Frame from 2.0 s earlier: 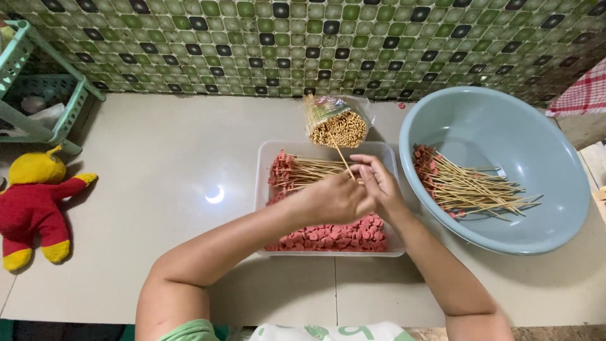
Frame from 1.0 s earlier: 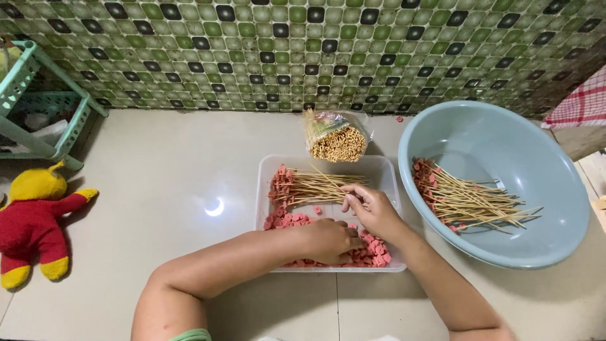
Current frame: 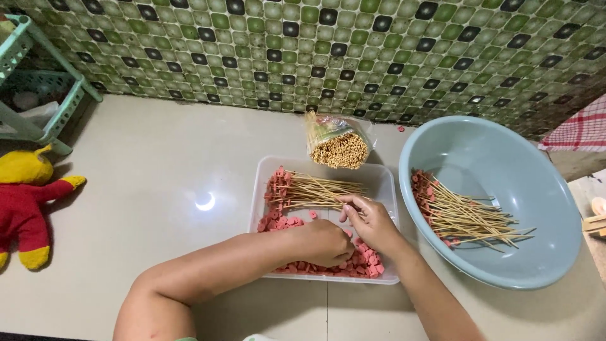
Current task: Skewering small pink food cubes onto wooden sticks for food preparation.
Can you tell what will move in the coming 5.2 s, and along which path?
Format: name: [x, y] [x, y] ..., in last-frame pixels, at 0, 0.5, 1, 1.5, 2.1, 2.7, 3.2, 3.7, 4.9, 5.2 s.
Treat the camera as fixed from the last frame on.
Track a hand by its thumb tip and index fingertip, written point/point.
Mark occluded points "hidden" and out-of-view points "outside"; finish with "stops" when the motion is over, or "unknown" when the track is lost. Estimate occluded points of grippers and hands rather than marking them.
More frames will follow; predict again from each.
thin wooden skewer: [338, 201] [337, 202] [340, 197] [344, 187] [343, 187] [342, 187] [335, 192] hidden hidden hidden
left hand: [345, 256]/[335, 252] [342, 250]/[341, 247] [341, 236]/[338, 233] [329, 169]/[326, 164] [316, 155]/[312, 142] [309, 167]/[321, 150] [317, 168]/[325, 155] [328, 189]/[323, 188] [324, 179]/[328, 174] [322, 175]/[326, 170]

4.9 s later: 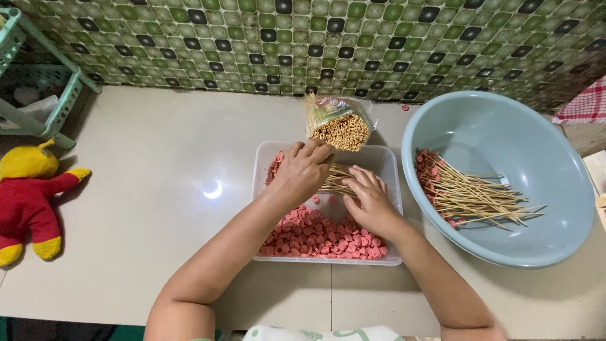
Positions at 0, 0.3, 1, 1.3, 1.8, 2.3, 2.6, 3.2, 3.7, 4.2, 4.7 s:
thin wooden skewer: hidden hidden hidden hidden [342, 167] [340, 166] [341, 168] [348, 195] [344, 178] stops
left hand: [325, 164]/[329, 158] [323, 160]/[327, 155] [328, 161]/[330, 162] [329, 160]/[333, 161] [341, 176]/[344, 178] [340, 168]/[341, 154] [342, 173]/[344, 172] [359, 239]/[357, 227] [343, 246]/[346, 227] [342, 242]/[353, 232] [348, 240]/[351, 241]
right hand: [345, 199]/[343, 186] [345, 199]/[341, 186] [349, 198]/[347, 191] [348, 192]/[344, 181] [362, 177]/[350, 166] [359, 174]/[350, 158] [360, 174]/[349, 161] [349, 200]/[338, 176] [352, 191]/[340, 179] stops

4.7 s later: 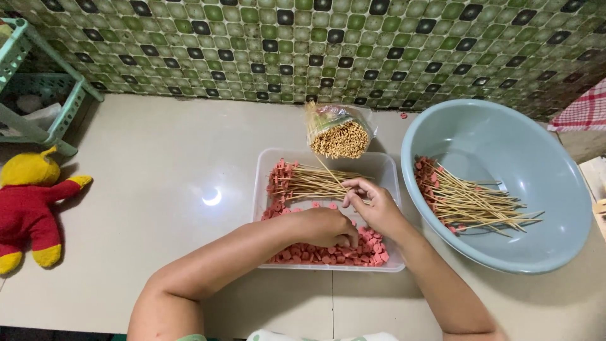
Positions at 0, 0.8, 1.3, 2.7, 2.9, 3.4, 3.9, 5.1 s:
left hand: [348, 245]/[351, 246] [336, 204]/[341, 204] [319, 150]/[319, 140] [307, 149]/[318, 136] [312, 155]/[321, 142] [319, 237]/[318, 213] [315, 236]/[317, 215] [313, 223]/[318, 223]
right hand: [352, 196]/[341, 186] [353, 191]/[342, 182] [357, 190]/[346, 175] [353, 192]/[341, 179] [352, 194]/[341, 185] [354, 180]/[341, 181] [339, 179]/[340, 170] [332, 216]/[328, 212]

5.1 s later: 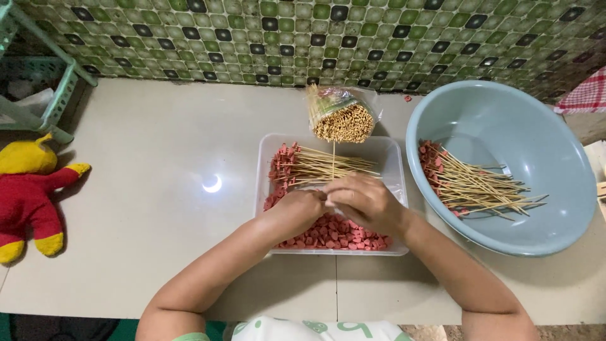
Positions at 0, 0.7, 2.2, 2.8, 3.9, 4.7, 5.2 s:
thin wooden skewer: [333, 176] [330, 206] [331, 178] [332, 193] [333, 178] stops
left hand: [311, 210]/[316, 209] [318, 195]/[326, 187] [312, 241]/[308, 223] [307, 227]/[312, 223] [296, 160]/[302, 157] [294, 159]/[300, 156] [303, 166]/[304, 156]
right hand: [331, 203]/[326, 199] [336, 230]/[333, 232] [360, 196]/[337, 177] [377, 215]/[347, 187] [368, 203]/[345, 185] stops

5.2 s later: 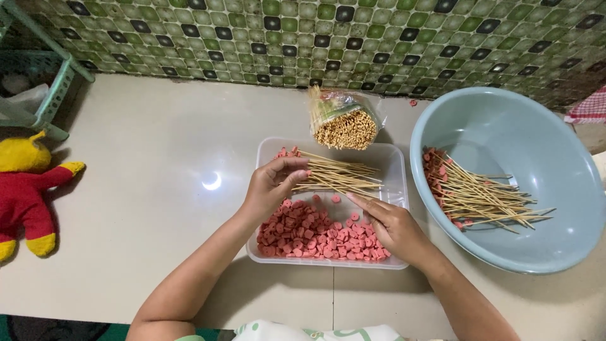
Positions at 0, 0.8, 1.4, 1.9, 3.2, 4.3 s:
thin wooden skewer: hidden hidden hidden hidden [346, 216] [341, 204]
left hand: [305, 174]/[307, 163] [299, 158]/[300, 161] [308, 168]/[311, 167] [329, 153]/[316, 148] [338, 237]/[333, 227] [321, 238]/[330, 242]
right hand: [373, 215]/[346, 192] [363, 211]/[350, 190] [358, 217]/[345, 202] [356, 220]/[345, 206] [358, 225]/[351, 221] [368, 215]/[354, 197]

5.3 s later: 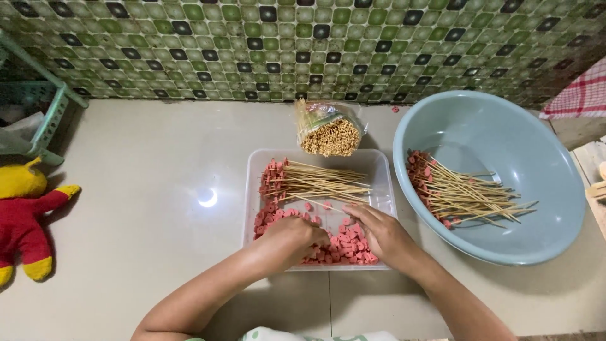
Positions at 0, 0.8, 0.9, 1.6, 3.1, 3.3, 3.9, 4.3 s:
left hand: [310, 253]/[323, 243] [311, 256]/[311, 239] [308, 260]/[306, 236] [313, 230]/[315, 223] [303, 180]/[303, 171] [302, 180]/[306, 176] [306, 186]/[308, 172] [308, 209]/[317, 202]
right hand: [362, 221]/[343, 208] [364, 225]/[346, 214] [364, 225]/[347, 213] [365, 222]/[347, 211] [367, 223]/[346, 204] [372, 234]/[347, 204] [373, 236]/[345, 206] [362, 232]/[343, 208]

